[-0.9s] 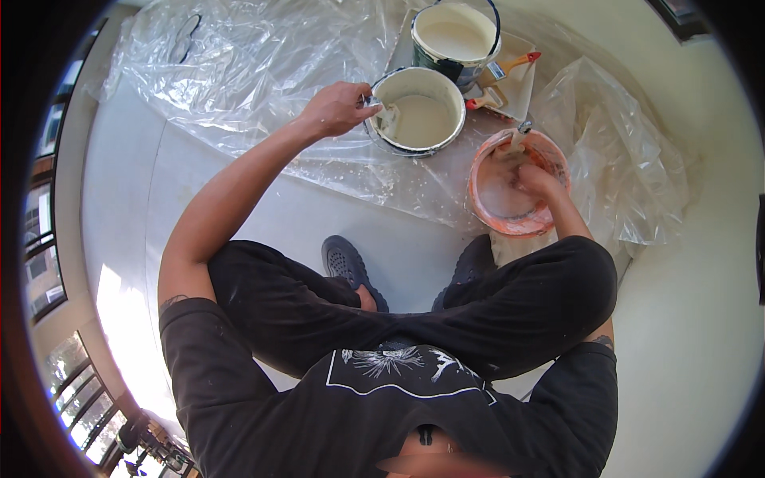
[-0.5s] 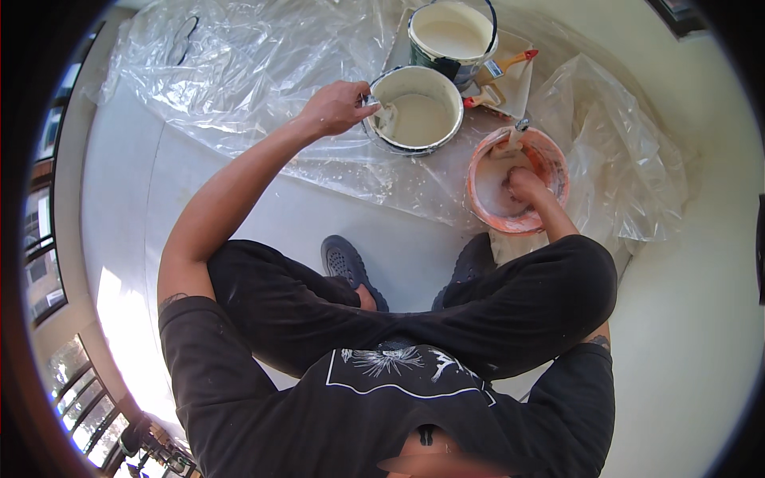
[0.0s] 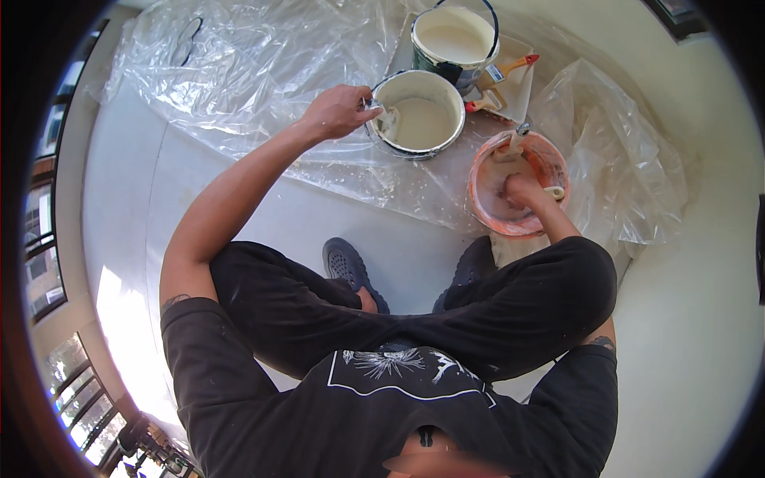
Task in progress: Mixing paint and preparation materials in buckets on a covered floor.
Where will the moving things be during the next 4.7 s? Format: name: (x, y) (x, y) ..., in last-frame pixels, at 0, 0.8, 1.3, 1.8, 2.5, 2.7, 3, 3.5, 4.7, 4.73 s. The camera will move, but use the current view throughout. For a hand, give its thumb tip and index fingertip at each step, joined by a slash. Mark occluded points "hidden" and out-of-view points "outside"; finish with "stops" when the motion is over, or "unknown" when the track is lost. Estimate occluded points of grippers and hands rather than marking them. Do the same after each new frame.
paintbrush with cream wooden handle: (550, 194) (548, 184) (542, 182) (531, 165) (531, 161) (525, 173) (537, 208) (506, 192) (509, 164) (509, 164)
left hand: (380, 109)/(365, 103) (337, 110)/(326, 117) (424, 230)/(421, 230) (487, 196)/(485, 195) (491, 184)/(489, 184) (498, 185)/(499, 181) (489, 194)/(488, 192) (487, 205)/(489, 202) (498, 181)/(493, 158) (498, 180)/(492, 158)
right hand: (507, 198)/(508, 192) (509, 186)/(513, 190) (506, 209)/(504, 208) (511, 206)/(508, 202) (517, 172)/(514, 166) (519, 189)/(513, 181) (523, 197)/(515, 194) (510, 186)/(509, 182) (516, 185)/(511, 181) (517, 184)/(512, 180)

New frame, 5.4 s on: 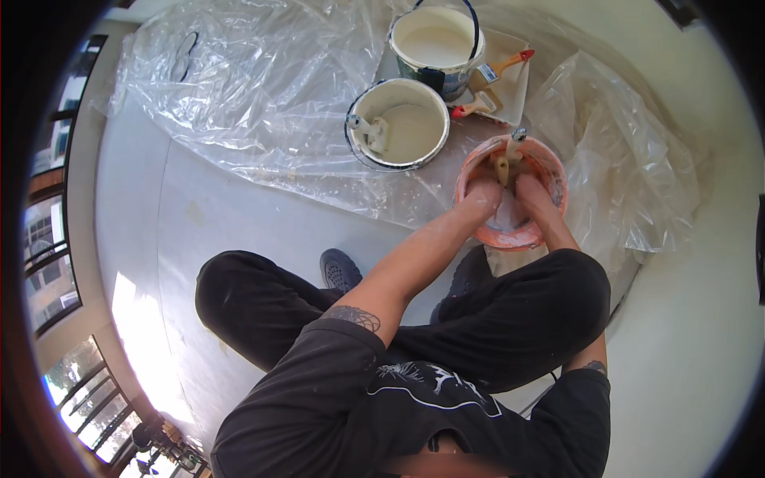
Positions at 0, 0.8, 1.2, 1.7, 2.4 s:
left hand: (494, 196)/(491, 197) (497, 205)/(493, 207) (508, 206)/(508, 203) (462, 222)/(466, 217) (363, 142)/(361, 137)
right hand: (519, 192)/(517, 190) (520, 193)/(518, 188) (531, 191)/(532, 190) (531, 204)/(537, 200) (540, 192)/(539, 178)

